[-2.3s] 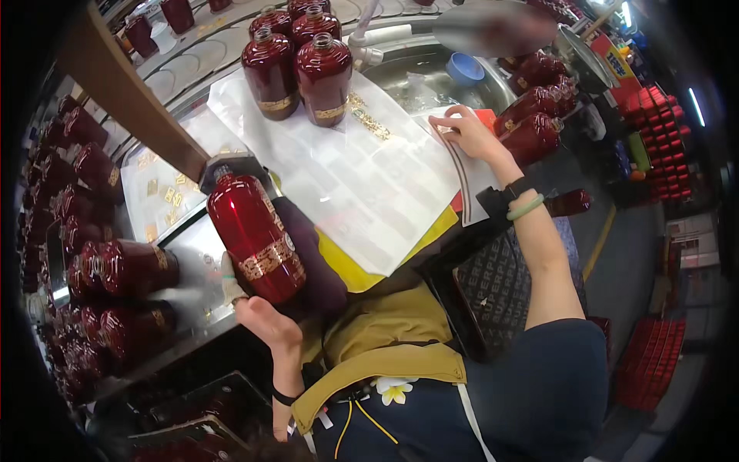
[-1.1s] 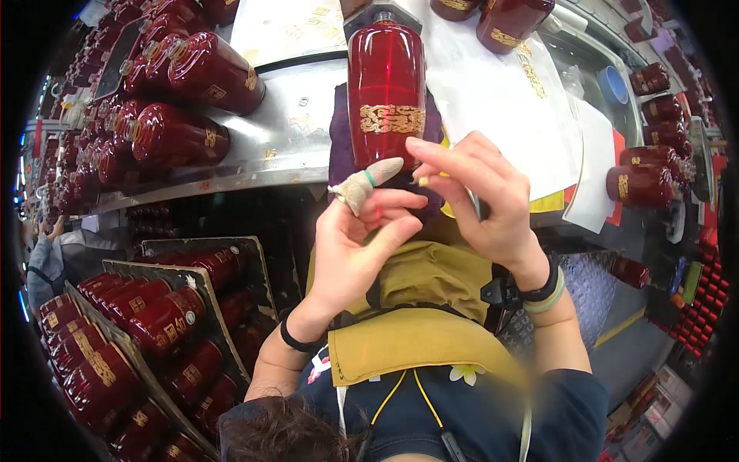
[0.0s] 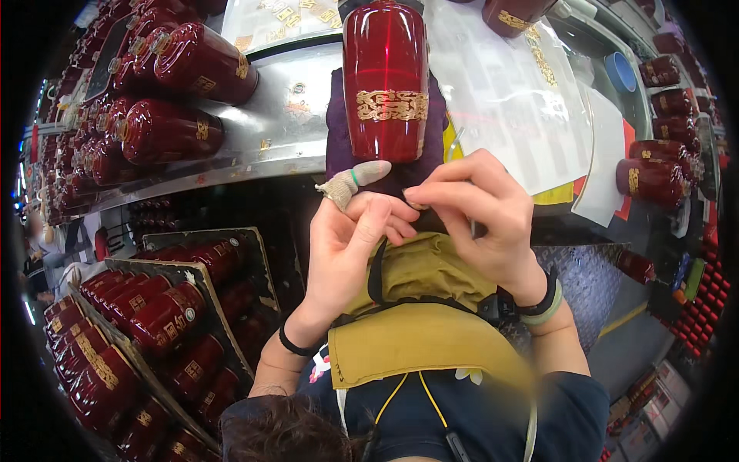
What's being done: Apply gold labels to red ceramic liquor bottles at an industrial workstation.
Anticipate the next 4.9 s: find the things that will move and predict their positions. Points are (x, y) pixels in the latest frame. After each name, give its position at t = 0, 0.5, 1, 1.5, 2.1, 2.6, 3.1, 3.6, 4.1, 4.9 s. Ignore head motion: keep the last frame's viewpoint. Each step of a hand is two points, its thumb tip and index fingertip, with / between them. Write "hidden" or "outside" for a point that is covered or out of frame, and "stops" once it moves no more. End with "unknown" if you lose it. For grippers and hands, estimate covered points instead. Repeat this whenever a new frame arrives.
thin gold label strip: (413, 202) (399, 176) (393, 157) (394, 158) (394, 159) (396, 159) (392, 157) (399, 157) (405, 159) (405, 159)
left hand: (381, 202)/(380, 169) (376, 179)/(343, 137) (363, 149)/(321, 111) (374, 152)/(337, 112) unknown
right hand: (440, 203)/(421, 188) (429, 185)/(430, 174) (415, 158)/(432, 158) (415, 159)/(429, 159) (414, 158)/(427, 159) (414, 158)/(427, 159) (412, 156)/(430, 160) (411, 155)/(429, 160) (435, 159)/(448, 161) (439, 158)/(450, 158)

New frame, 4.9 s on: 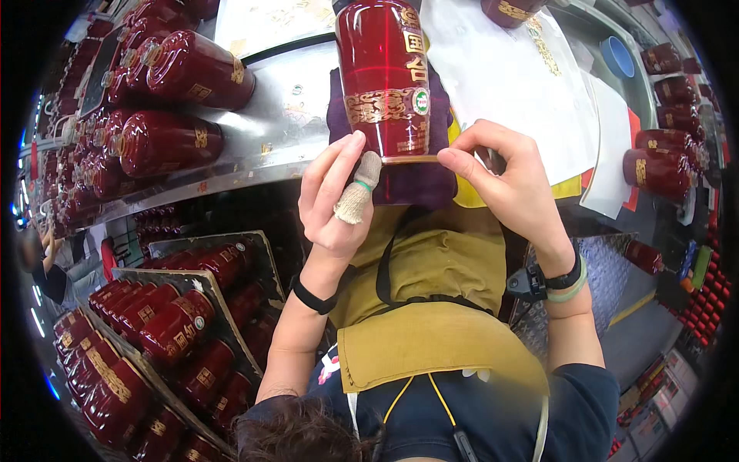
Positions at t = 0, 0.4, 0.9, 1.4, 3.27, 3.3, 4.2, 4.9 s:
dark green squeegee card: (490, 159) (488, 154) (486, 157) (486, 159) (490, 176) (490, 176) (474, 162) (478, 161)
left hand: (368, 159)/(360, 142) (388, 157)/(383, 141) (376, 156)/(364, 141) (368, 159)/(359, 143) (375, 163)/(354, 138) (374, 163)/(352, 139) (363, 156)/(355, 139) (389, 158)/(383, 140)
right hand: (445, 157)/(456, 156) (443, 151)/(454, 151) (442, 154)/(452, 152) (438, 156)/(450, 155) (434, 169)/(444, 164) (434, 172)/(445, 166) (429, 158)/(439, 153) unknown

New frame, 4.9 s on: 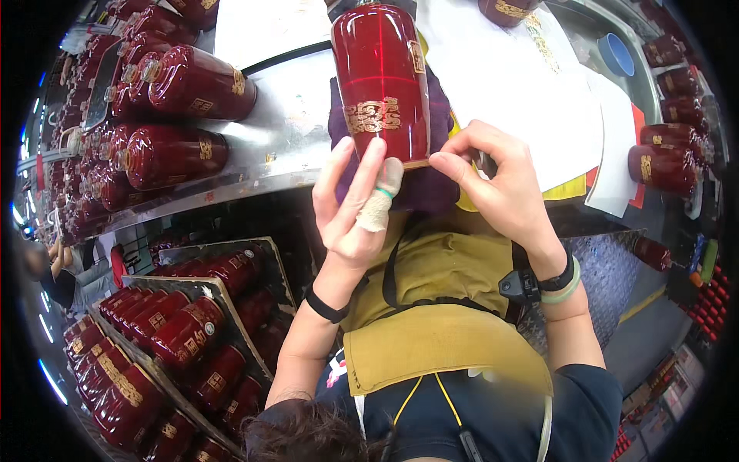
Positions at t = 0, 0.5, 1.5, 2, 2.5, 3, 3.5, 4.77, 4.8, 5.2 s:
red ceramic liquor bottle: (380, 84) (378, 86) (381, 86) (379, 84) (375, 83) (373, 84) (370, 85) (370, 84) (371, 84) (365, 85)
thin gold label strip: (415, 164) (405, 166) (408, 165) (401, 165) (396, 166) (395, 164) (387, 166) (388, 163) (389, 164) (382, 166)
dark green squeegee card: (478, 165) (480, 164) (476, 162) (478, 159) (462, 153) (463, 152) (474, 166) (441, 174) (441, 176) (428, 184)
left hand: (390, 165)/(383, 148) (374, 165)/(366, 147) (383, 170)/(369, 149) (372, 165)/(367, 153) (367, 166)/(357, 148) (366, 170)/(353, 149) (406, 175)/(360, 148) (374, 161)/(344, 122) (381, 162)/(351, 120) (375, 157)/(370, 119)

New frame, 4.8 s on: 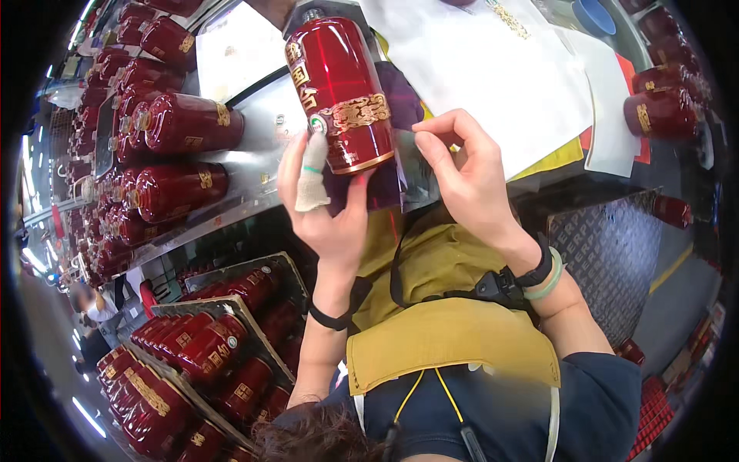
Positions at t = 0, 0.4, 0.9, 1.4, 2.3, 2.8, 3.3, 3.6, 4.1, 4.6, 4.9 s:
red ceramic liquor bottle: (339, 92) (335, 95) (330, 98) (337, 96) (297, 128) (582, 246) (681, 272) (674, 251) stops
thin gold label strip: (364, 164) (358, 167) (357, 169) (365, 165) (341, 206) hidden hidden hidden hidden hidden hidden
dark green squeegee card: (417, 166) (403, 176) (406, 170) (430, 157) (475, 127) hidden hidden hidden hidden hidden hidden
left hand: (359, 164)/(316, 132) (353, 161)/(334, 127) (350, 165)/(309, 134) (348, 165)/(315, 136) (291, 85)/(319, 74) (550, 279)/(593, 190) (249, 148)/(242, 115) (258, 209)/(238, 177) (166, 222)/(156, 245) (104, 257)/(109, 277) (132, 239)/(114, 271)
right hand: (421, 139)/(423, 134) (403, 149)/(407, 144) (410, 140)/(412, 137) (433, 130)/(435, 127) (436, 125)/(457, 110) (611, 258)/(610, 245) (675, 256)/(675, 254) (673, 228)/(672, 237) (699, 222)/(705, 232) (625, 152)/(630, 138) (596, 114)/(593, 98)

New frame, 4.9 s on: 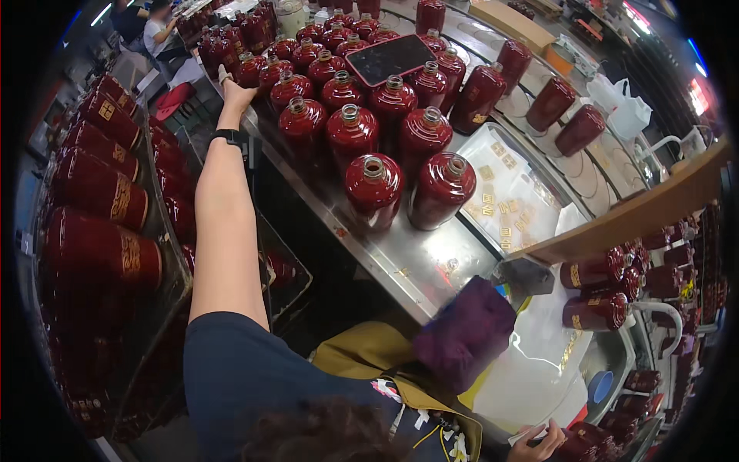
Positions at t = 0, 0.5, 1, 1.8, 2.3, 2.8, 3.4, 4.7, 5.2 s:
red ceramic liquor bottle: (248, 73) (251, 78) (243, 88) (446, 231) (500, 325) (502, 318) (496, 305) (499, 312) (501, 315)
thin gold label strip: hidden hidden hidden hidden hidden hidden hidden (577, 388) (471, 359)
dark green squeegee card: hidden (532, 422) (516, 419) hidden hidden hidden hidden (555, 415) (530, 404)
left hand: (255, 85)/(216, 69) (266, 82)/(243, 74) (262, 85)/(232, 91) (456, 276)/(412, 162) (522, 312)/(502, 299) (505, 285)/(496, 294) (469, 310)/(478, 288) (459, 342)/(478, 306) (455, 356)/(473, 303)
right hand: (547, 425)/(554, 418) (541, 411)/(549, 403) (525, 410)/(531, 400) (479, 368)/(520, 356) (452, 368)/(529, 334) (462, 359)/(533, 329) (568, 383)/(581, 373) (582, 391)/(584, 384) (485, 376)/(483, 365)

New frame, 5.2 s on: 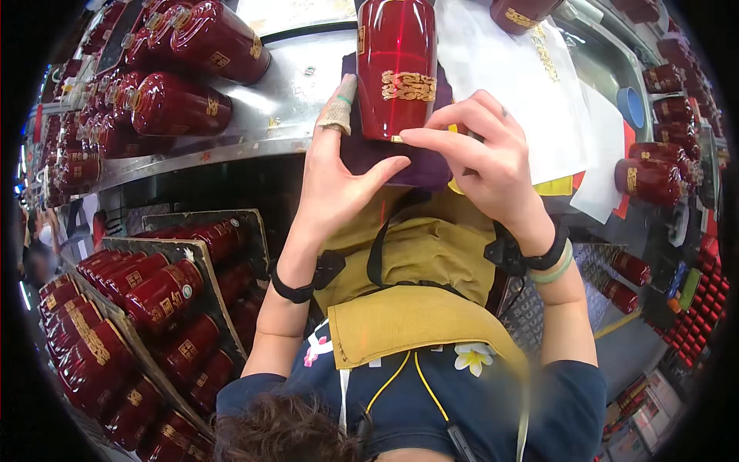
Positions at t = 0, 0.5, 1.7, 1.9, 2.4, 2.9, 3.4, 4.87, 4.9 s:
thin gold label strip: (397, 139) (415, 137) (402, 139) (403, 139) (403, 140) (405, 139) (414, 136) (408, 142) (408, 142)
dark green squeegee card: (552, 146) (474, 151) (467, 148) (466, 149) (467, 150) (466, 149) (484, 141) (487, 150) (486, 150)
left hand: (395, 154)/(352, 86) (393, 133)/(350, 89) (389, 132)/(355, 91) (390, 133)/(355, 92) (387, 136)/(356, 92) (388, 147)/(390, 128) (376, 136)/(378, 125) (378, 142)/(369, 122) (377, 142)/(370, 123)
right hand: (446, 146)/(414, 132) (441, 138)/(441, 129) (416, 139)/(428, 140) (416, 137)/(428, 141) (416, 138)/(430, 141) (414, 137)/(431, 141) (438, 136)/(446, 135) (439, 143)/(449, 144) (439, 144)/(448, 144)

